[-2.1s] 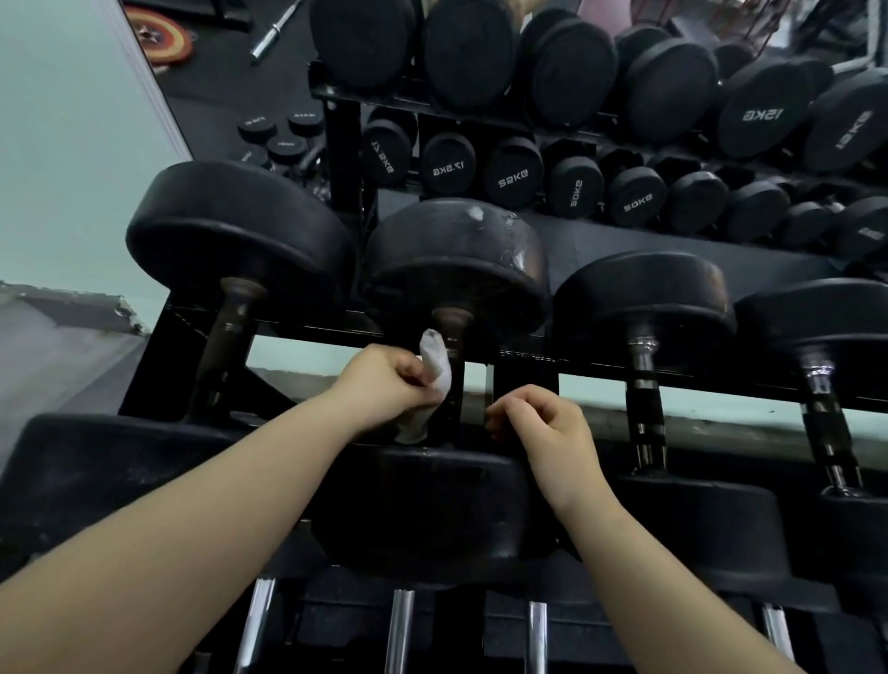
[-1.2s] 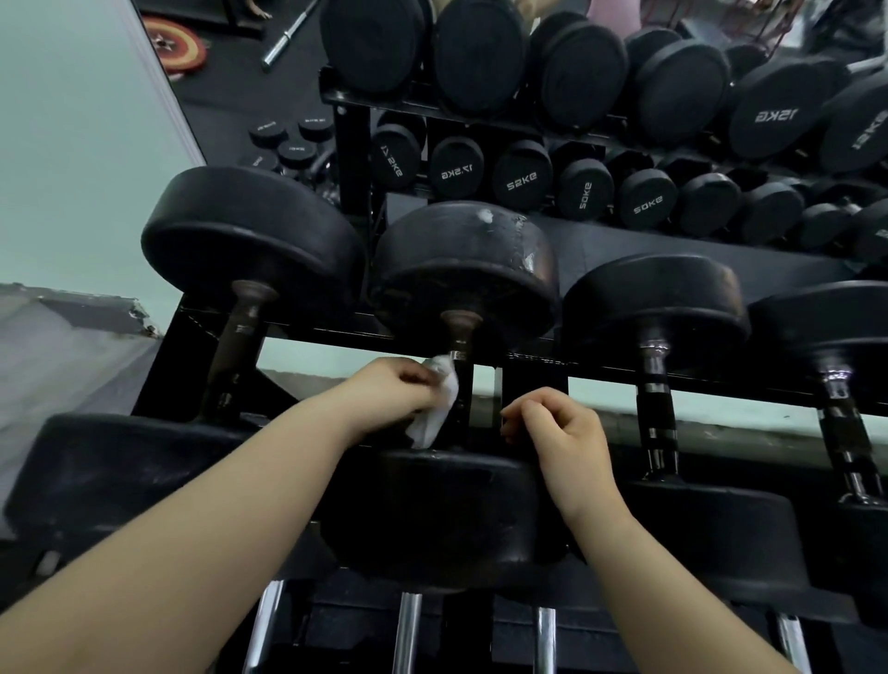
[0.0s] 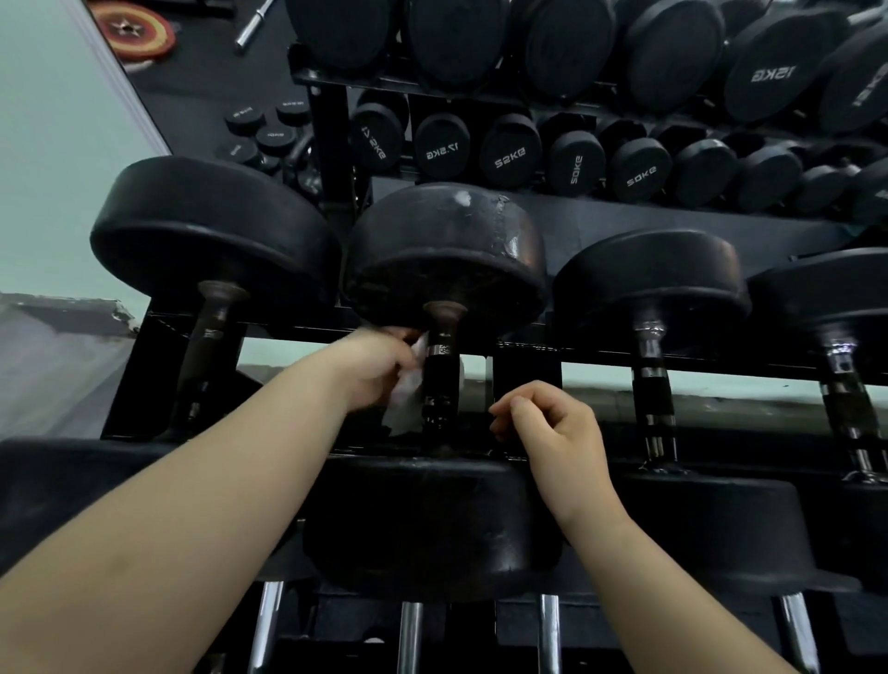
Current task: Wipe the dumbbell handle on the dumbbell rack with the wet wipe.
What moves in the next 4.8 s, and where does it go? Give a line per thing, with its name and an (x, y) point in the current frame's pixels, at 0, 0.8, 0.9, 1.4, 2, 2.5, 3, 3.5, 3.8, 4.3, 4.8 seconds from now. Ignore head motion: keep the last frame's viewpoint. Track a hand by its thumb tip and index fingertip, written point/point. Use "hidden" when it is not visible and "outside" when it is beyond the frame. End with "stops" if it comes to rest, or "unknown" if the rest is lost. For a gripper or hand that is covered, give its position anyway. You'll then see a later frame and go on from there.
white wet wipe: (408, 382) (396, 403) (394, 406) (401, 406) (278, 361) (200, 336) (181, 355) (171, 373) (181, 333) (173, 355) (214, 327)
left hand: (410, 373)/(439, 348) (394, 379)/(424, 342) (388, 389)/(415, 348) (391, 368)/(381, 304) (60, 430)/(91, 422) (59, 429)/(84, 441) (51, 430)/(77, 442) stops
right hand: (507, 399)/(489, 421) (507, 402)/(489, 422) (507, 402)/(490, 425) (423, 385)/(410, 348) (300, 337)/(262, 338) (211, 307)/(213, 275) (178, 350)/(198, 339) (172, 393)/(190, 385) (183, 325)/(202, 325) (177, 351)/(193, 343) (216, 333)/(208, 319)

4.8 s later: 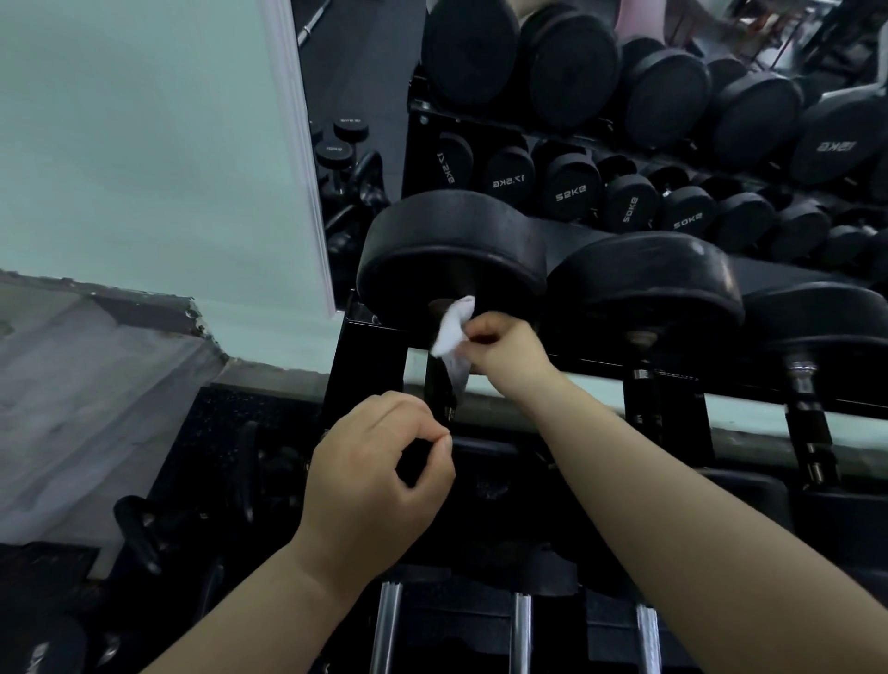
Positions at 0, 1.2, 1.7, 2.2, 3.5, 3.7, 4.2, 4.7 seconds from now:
white wet wipe: (454, 341) (472, 382) (434, 378) (432, 343) (429, 353) (425, 363) (408, 374) (414, 350)
left hand: (439, 429)/(436, 441) (440, 421)/(443, 439) (421, 354)/(429, 350) (449, 334)/(425, 367) (450, 332)/(449, 351) (428, 368)/(437, 366) (409, 377)/(430, 369) (428, 336)/(434, 339)
right hand: (455, 346)/(449, 334) (476, 381)/(472, 383) (452, 371)/(452, 369) (477, 386)/(465, 403) (485, 391)/(467, 403) (486, 391)/(468, 401) (486, 391)/(471, 402) (489, 390)/(475, 408)

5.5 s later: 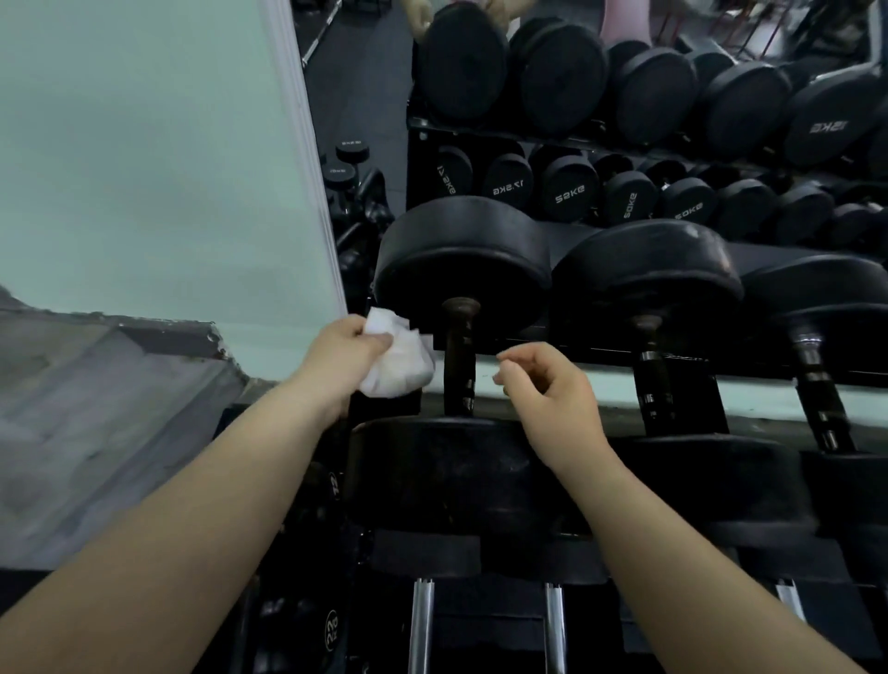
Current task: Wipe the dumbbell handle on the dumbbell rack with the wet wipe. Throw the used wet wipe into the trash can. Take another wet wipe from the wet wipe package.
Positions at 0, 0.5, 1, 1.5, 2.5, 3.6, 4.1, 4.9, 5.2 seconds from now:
white wet wipe: (397, 357) (754, 557) outside outside outside outside outside hidden hidden
left hand: (386, 334)/(395, 334) (806, 488)/(818, 480) outside outside outside outside outside outside outside
right hand: (497, 362)/(490, 364) (753, 555)/(738, 525) outside outside outside outside outside outside outside

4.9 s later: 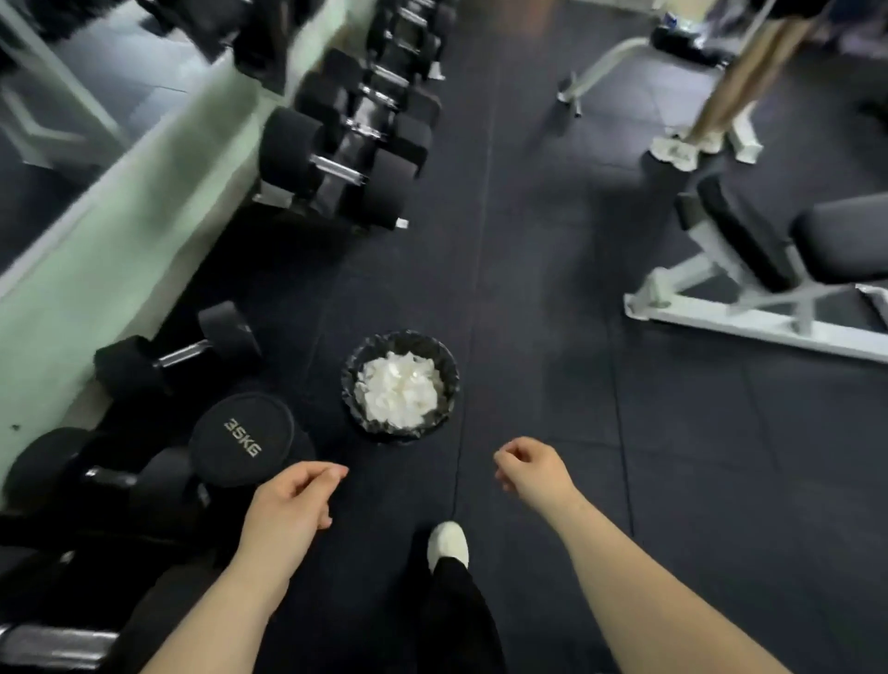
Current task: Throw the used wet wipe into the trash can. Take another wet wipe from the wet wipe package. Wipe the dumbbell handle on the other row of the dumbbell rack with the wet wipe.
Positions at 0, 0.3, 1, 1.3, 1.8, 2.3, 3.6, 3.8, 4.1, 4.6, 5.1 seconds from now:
left hand: (336, 465)/(355, 472) (528, 607)/(543, 625) outside outside outside outside outside outside outside outside outside
right hand: (497, 455)/(496, 466) (701, 673)/outside outside outside outside outside outside outside outside outside outside

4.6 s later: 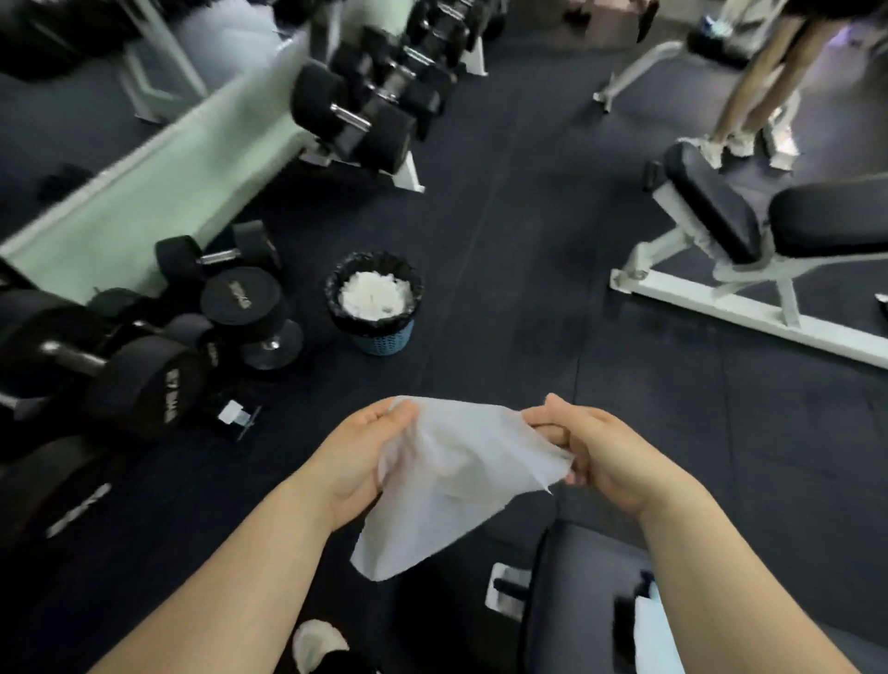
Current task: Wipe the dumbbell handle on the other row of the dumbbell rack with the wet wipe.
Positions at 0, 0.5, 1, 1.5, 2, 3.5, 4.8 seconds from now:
white wet wipe: (451, 472) (44, 399) outside outside outside (54, 361) (99, 368)
left hand: (416, 405)/(446, 416) outside/(29, 340) outside outside outside (84, 392)/(60, 371) (63, 385)/(63, 372)
right hand: (530, 394)/(506, 434) (91, 370)/(78, 381) outside outside outside (47, 375)/(36, 373) (89, 374)/(86, 372)

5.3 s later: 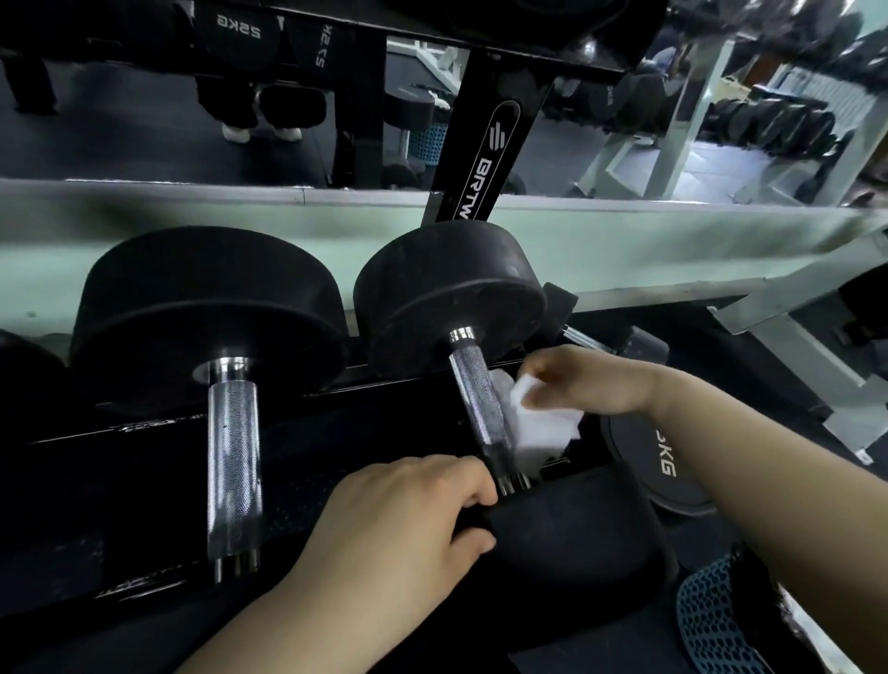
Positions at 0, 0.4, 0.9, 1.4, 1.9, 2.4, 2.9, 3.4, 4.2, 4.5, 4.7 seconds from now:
white wet wipe: (538, 421) (535, 441) (534, 438) (515, 401) (523, 439) (415, 431) (480, 425) (476, 427) (476, 441) (445, 460) (449, 467)
left hand: (523, 504)/(522, 450) (520, 504)/(522, 453) (520, 501)/(522, 455) (516, 502)/(520, 461) (472, 431)/(479, 355) (408, 404)/(388, 416) (444, 336)/(471, 377) (492, 445)/(496, 444) (485, 463)/(497, 459) (481, 413)/(483, 409) (465, 418)/(466, 419)
right hand: (519, 401)/(524, 405) (512, 430)/(506, 421) (506, 424)/(504, 421) (497, 384)/(495, 384) (517, 418)/(521, 431) (540, 414)/(528, 429) (555, 418)/(540, 442) stops

